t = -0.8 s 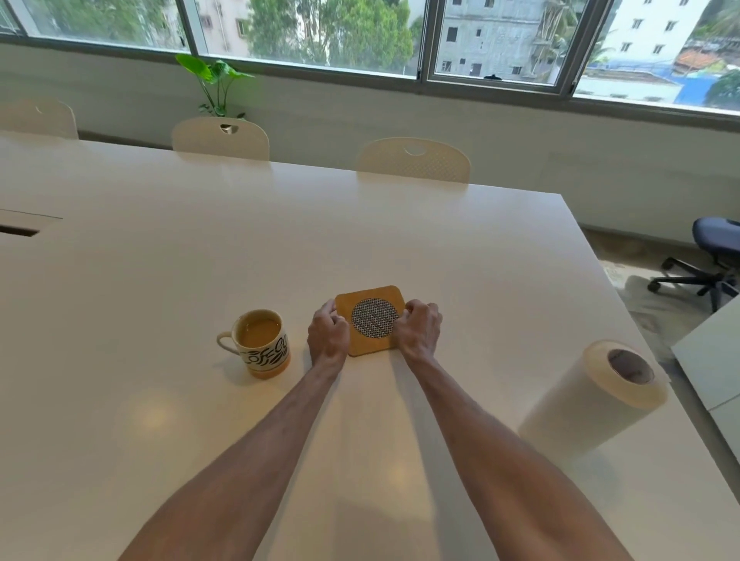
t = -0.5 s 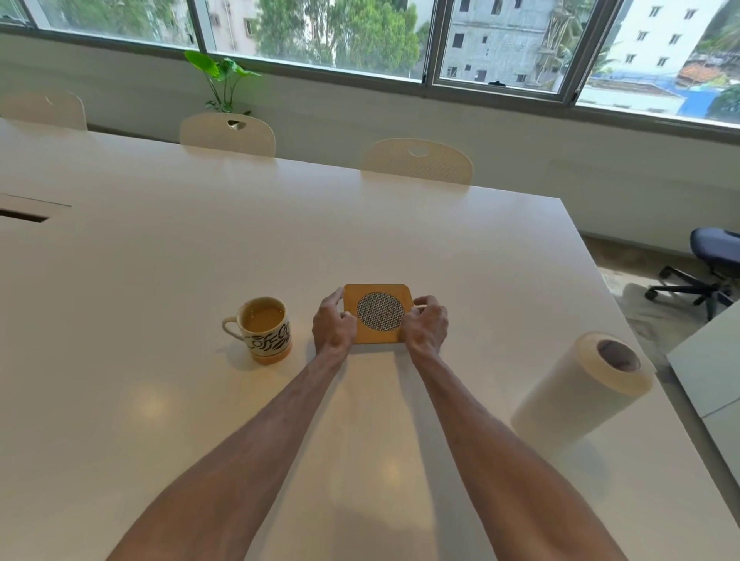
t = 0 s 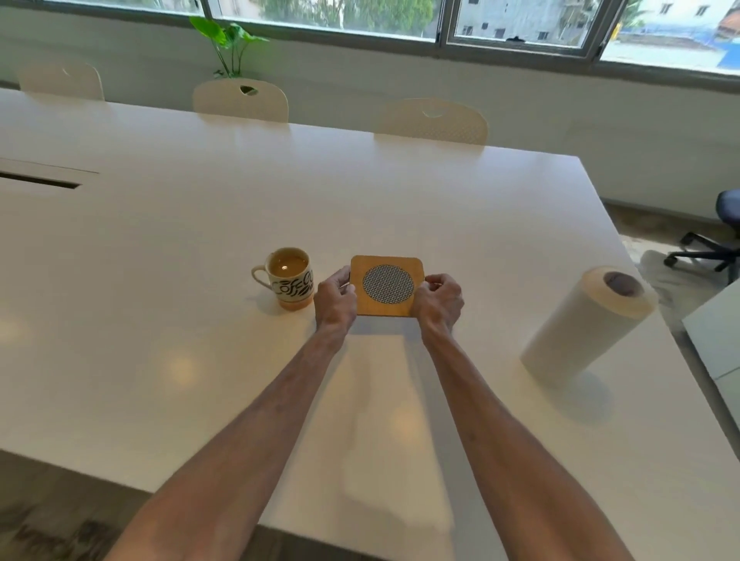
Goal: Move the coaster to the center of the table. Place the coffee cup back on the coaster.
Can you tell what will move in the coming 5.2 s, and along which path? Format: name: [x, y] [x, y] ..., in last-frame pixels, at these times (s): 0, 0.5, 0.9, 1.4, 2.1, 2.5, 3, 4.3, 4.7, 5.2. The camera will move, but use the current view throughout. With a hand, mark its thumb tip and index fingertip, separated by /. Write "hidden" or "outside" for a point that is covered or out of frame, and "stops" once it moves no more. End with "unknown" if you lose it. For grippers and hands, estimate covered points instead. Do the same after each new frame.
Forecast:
square wooden coaster with mesh center: [387, 285] [375, 334] [373, 374] [374, 384] stops
cream coffee mug with black lettering: [290, 279] [290, 279] [290, 279] [290, 279] [290, 279] [290, 279] [290, 279] [292, 278] [315, 289] [358, 325]
left hand: [347, 287]/[351, 265] [329, 338]/[340, 315] [328, 365]/[337, 349] [323, 373]/[334, 354] [325, 379]/[338, 356] [321, 369]/[329, 345] [267, 319]/[271, 302] [257, 274]/[260, 276] [278, 282]/[283, 283] [321, 310]/[325, 313]
right hand: [433, 287]/[429, 281] [424, 343]/[422, 333] [421, 386]/[422, 376] [419, 395]/[421, 385] [421, 396]/[421, 386] [425, 386]/[425, 379] [346, 327]/[340, 317] [275, 297]/[304, 269] [292, 305]/[328, 278] [330, 345]/[372, 319]

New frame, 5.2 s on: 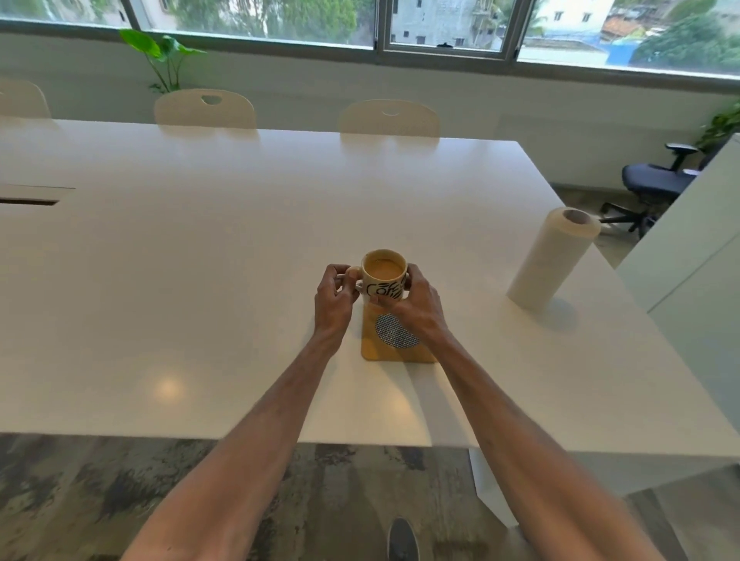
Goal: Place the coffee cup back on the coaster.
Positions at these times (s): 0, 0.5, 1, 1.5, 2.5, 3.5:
cream coffee mug with black lettering: [384, 279] [404, 301] [405, 310] stops
left hand: [355, 268]/[354, 273] [375, 287]/[374, 292] [375, 299]/[375, 302] [374, 299]/[373, 301] [375, 299]/[375, 304] [364, 289]/[381, 290]
right hand: [368, 295]/[394, 272] [386, 317]/[416, 294] [393, 327]/[418, 301] [388, 326]/[416, 299] [388, 328]/[416, 298] [437, 306]/[425, 294]

